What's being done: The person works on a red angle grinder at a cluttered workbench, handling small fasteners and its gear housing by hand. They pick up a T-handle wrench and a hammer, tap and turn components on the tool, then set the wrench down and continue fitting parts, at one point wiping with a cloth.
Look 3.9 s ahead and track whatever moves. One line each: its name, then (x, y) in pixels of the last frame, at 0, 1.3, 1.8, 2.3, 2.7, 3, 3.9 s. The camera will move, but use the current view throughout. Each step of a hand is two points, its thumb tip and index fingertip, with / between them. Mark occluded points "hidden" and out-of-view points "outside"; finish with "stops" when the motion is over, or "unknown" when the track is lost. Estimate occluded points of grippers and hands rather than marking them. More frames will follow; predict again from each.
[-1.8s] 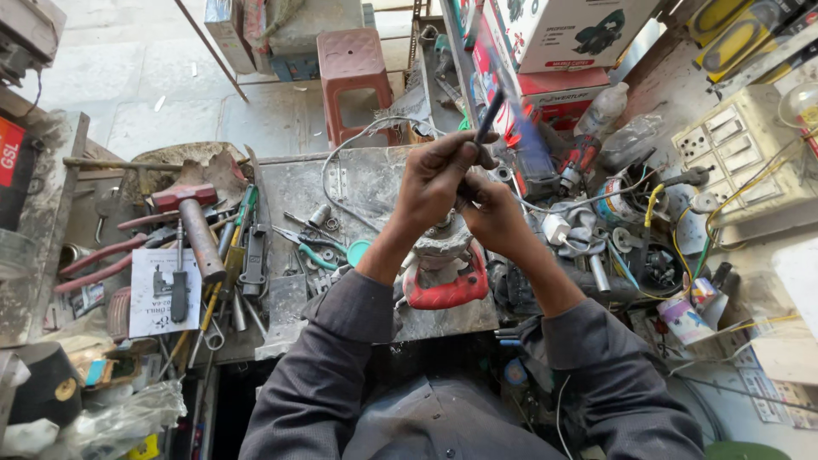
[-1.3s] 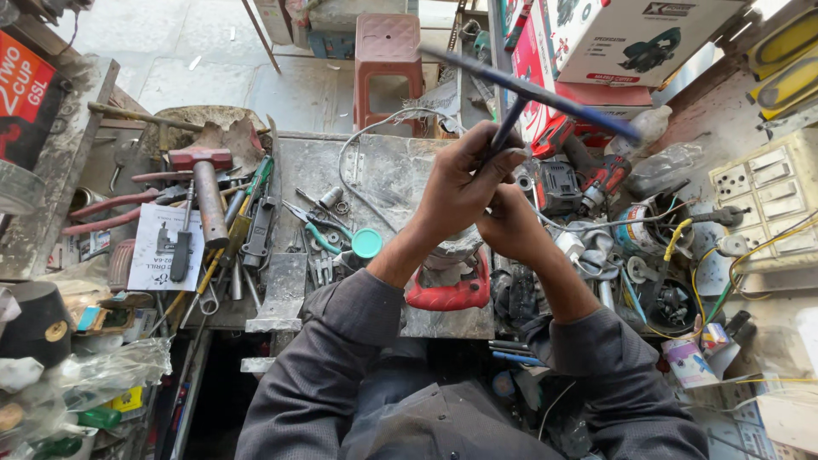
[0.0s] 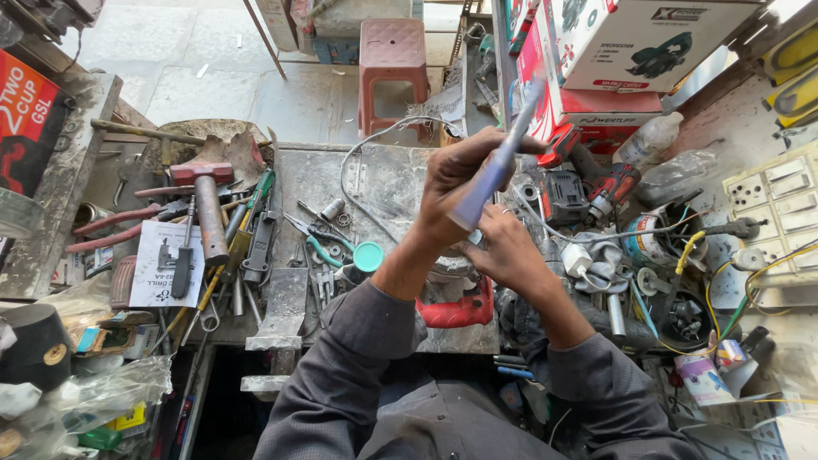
blue T-handle wrench: (489, 176) (370, 176) (340, 183) (299, 204) (303, 216) stops
red-handled power cutter: (452, 284) (446, 276) (455, 263) (453, 270) (483, 260) (488, 261) (490, 262)
metal outer flange washer: hidden (462, 229) (528, 193) stops
small dark metal inner flange: hidden hidden (455, 235) (455, 235) (465, 248) stops
left hand: (503, 155)/(525, 150) (363, 169)/(384, 182) (336, 176)/(347, 189) (307, 203)/(294, 193) (354, 204)/(342, 184) (455, 255)/(453, 224) (473, 264)/(455, 243)
right hand: (460, 245)/(465, 218) (448, 246)/(454, 220) (509, 223)/(511, 228) (481, 321)/(479, 328) (529, 269)/(523, 271) (531, 247)/(524, 246) (531, 249)/(536, 246)

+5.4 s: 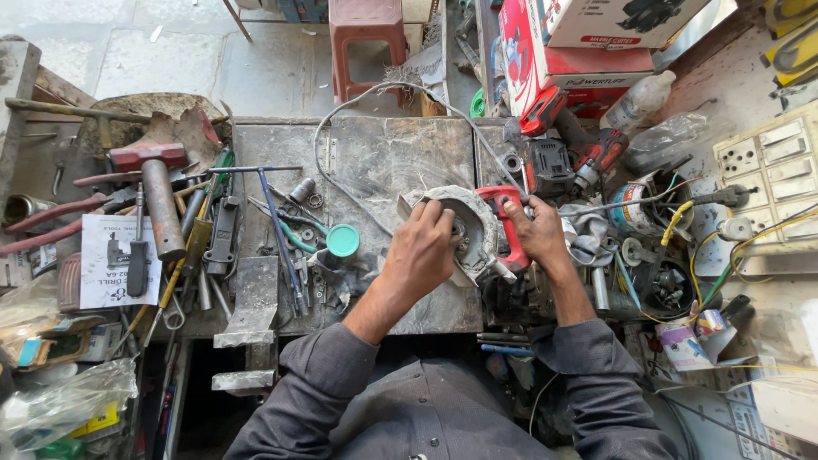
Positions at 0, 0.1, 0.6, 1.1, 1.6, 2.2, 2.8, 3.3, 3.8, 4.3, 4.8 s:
red-handled power cutter: (476, 234) (475, 233) (480, 220) (465, 229) (465, 229) (465, 229) (465, 229) (465, 229) (467, 231) (471, 213) (468, 217)
small jar with teal lid: (343, 240) (343, 240) (343, 240) (343, 240) (343, 240) (343, 240) (349, 217) (219, 126) (274, 147) (265, 154) (265, 154)
small dark metal inner flange: (455, 234) (455, 235) (428, 252) (407, 265) (390, 275) (387, 267) (383, 257) stops
left hand: (453, 240)/(447, 224) (453, 240)/(447, 226) (471, 231)/(455, 222) (406, 289)/(425, 292) (386, 261)/(399, 258) (397, 251)/(393, 232) (347, 227)/(351, 201) (277, 145)/(264, 114) (289, 157)/(272, 121) (433, 251)/(434, 185) (326, 224)/(313, 189)
right hand: (507, 203)/(511, 205) (507, 203)/(512, 204) (510, 196)/(514, 201) (472, 320)/(464, 314) (399, 306)/(390, 285) (442, 321)/(438, 313) (445, 320)/(442, 312) (492, 323)/(491, 312) (450, 279)/(507, 224) (487, 269)/(500, 195) (504, 260)/(526, 225)

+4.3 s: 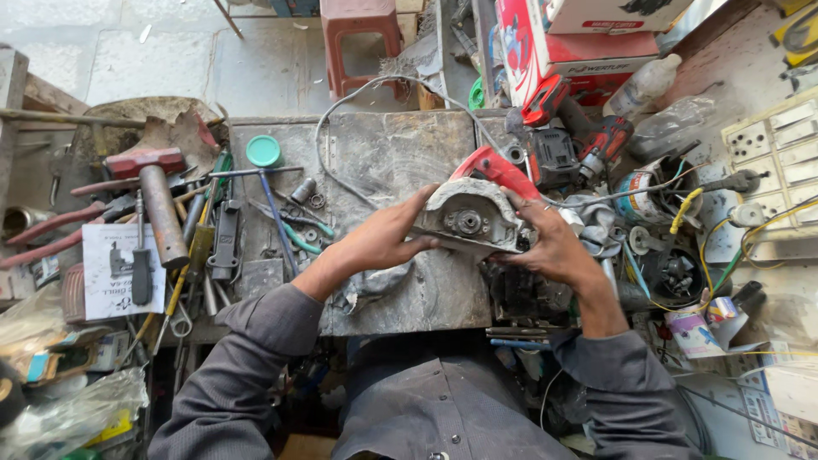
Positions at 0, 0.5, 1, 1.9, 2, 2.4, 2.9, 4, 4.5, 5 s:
dark grey rag: (377, 281) (377, 281) (353, 275) (384, 271) (389, 269) (375, 269) stops
left hand: (439, 247)/(437, 179) (329, 224)/(314, 189) (301, 249)/(284, 230) (369, 286)/(368, 253) (378, 291)/(377, 253) (396, 299)/(394, 268) (400, 302)/(400, 274) (411, 301)/(412, 278) (419, 307)/(422, 284) (416, 315)/(418, 291)
right hand: (493, 263)/(504, 187) (511, 253)/(533, 217) (388, 286)/(377, 271) (576, 311)/(581, 302) (613, 311)/(618, 304) (634, 282)/(641, 277) (629, 279)/(638, 270) (752, 372)/(737, 355) (619, 303)/(635, 293) (561, 253)/(580, 224)

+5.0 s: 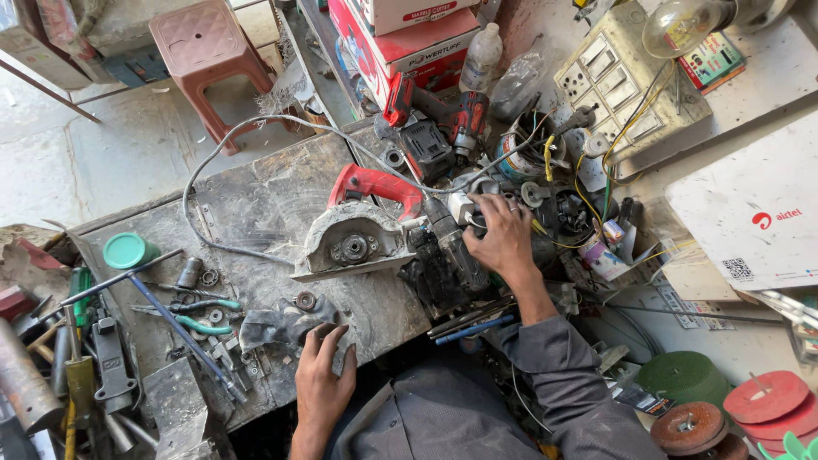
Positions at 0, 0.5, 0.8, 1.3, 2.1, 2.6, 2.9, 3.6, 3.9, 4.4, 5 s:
white charger plug: (463, 208) (485, 196) (532, 106) (553, 98) stops
light grey cloth: (486, 189) (486, 189) (486, 189) (486, 189) (486, 189) (475, 197) (457, 267) (324, 295) (317, 296) (317, 291) (320, 290)
left hand: (351, 348)/(343, 324) (342, 347)/(333, 325) (337, 354)/(327, 331) (328, 365)/(316, 340) (347, 360)/(338, 336) (393, 348)/(390, 323) (432, 335)/(415, 290) (339, 318)/(316, 288) (335, 314)/(291, 285) (329, 306)/(291, 287) (331, 306)/(292, 288)
right hand: (469, 229)/(475, 196) (486, 204)/(499, 193) (528, 107)/(520, 111) (558, 89)/(538, 92) (528, 104)/(538, 107) (487, 207)/(500, 191) (480, 277)/(479, 268) (468, 248)/(480, 225) (475, 172)/(481, 163) (439, 186)/(453, 176) (439, 138)/(445, 143)

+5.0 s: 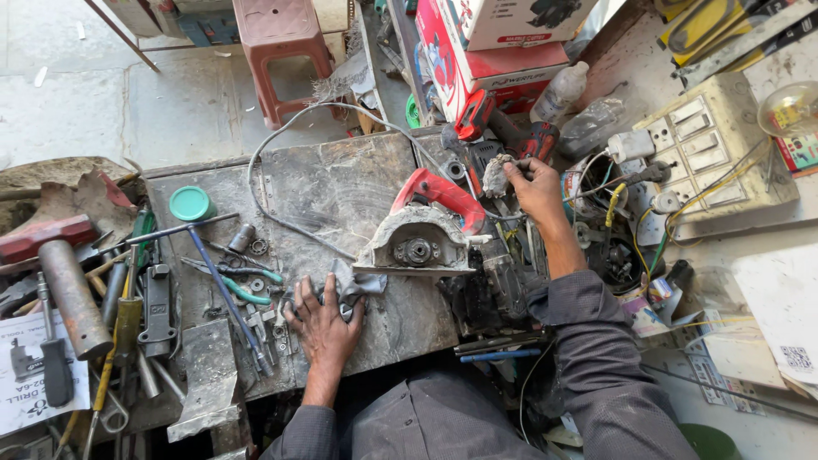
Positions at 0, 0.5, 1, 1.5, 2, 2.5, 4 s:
black cloth: (467, 294) (467, 294) (467, 294) (467, 294) (467, 294) (467, 294) (340, 326)
grey cordless drill: (505, 277) (505, 277) (505, 277) (511, 278) (510, 277) (510, 284) (528, 333)
dirty whitish rag wad: (496, 175) (420, 95) hidden hidden hidden hidden hidden
left hand: (363, 302)/(329, 276) (365, 301)/(330, 273) (361, 303)/(327, 277) (356, 302)/(324, 278) (359, 305)/(322, 274) (431, 319)/(416, 299) (305, 314)/(317, 300)
right hand: (505, 163)/(508, 168) (428, 69)/(431, 78) (563, 164)/(556, 158) (526, 304)/(519, 264) (533, 326)/(521, 276) (538, 305)/(517, 253) (544, 357)/(539, 308)

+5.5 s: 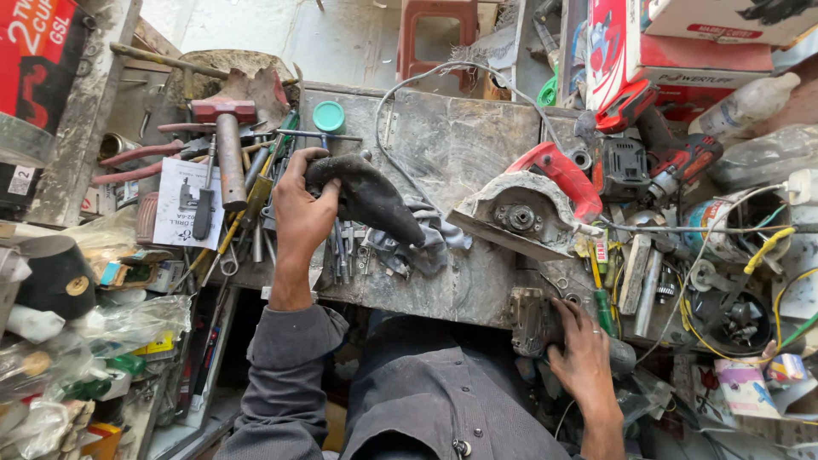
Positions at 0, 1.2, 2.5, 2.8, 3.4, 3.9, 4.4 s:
dark grey rag: (390, 252) (390, 252) (390, 252) (404, 254) (458, 276) (476, 313) (464, 357)
light grey cloth: (432, 236) (432, 236) (361, 208) (348, 220) (347, 221) (358, 227) (365, 227)
black cloth: (367, 195) (443, 360) hidden hidden hidden hidden hidden
left hand: (335, 180)/(326, 154) (379, 329)/(362, 291) (367, 213)/(352, 217) (343, 227)/(326, 222) (358, 238)/(342, 227) (369, 264)/(362, 236) (413, 282)/(413, 256)
right hand: (554, 348)/(558, 299) (458, 355)/(453, 336) (501, 364)/(501, 341) (423, 278)/(425, 252) (495, 282)/(484, 268) (506, 339)/(500, 317) (475, 373)/(465, 360)

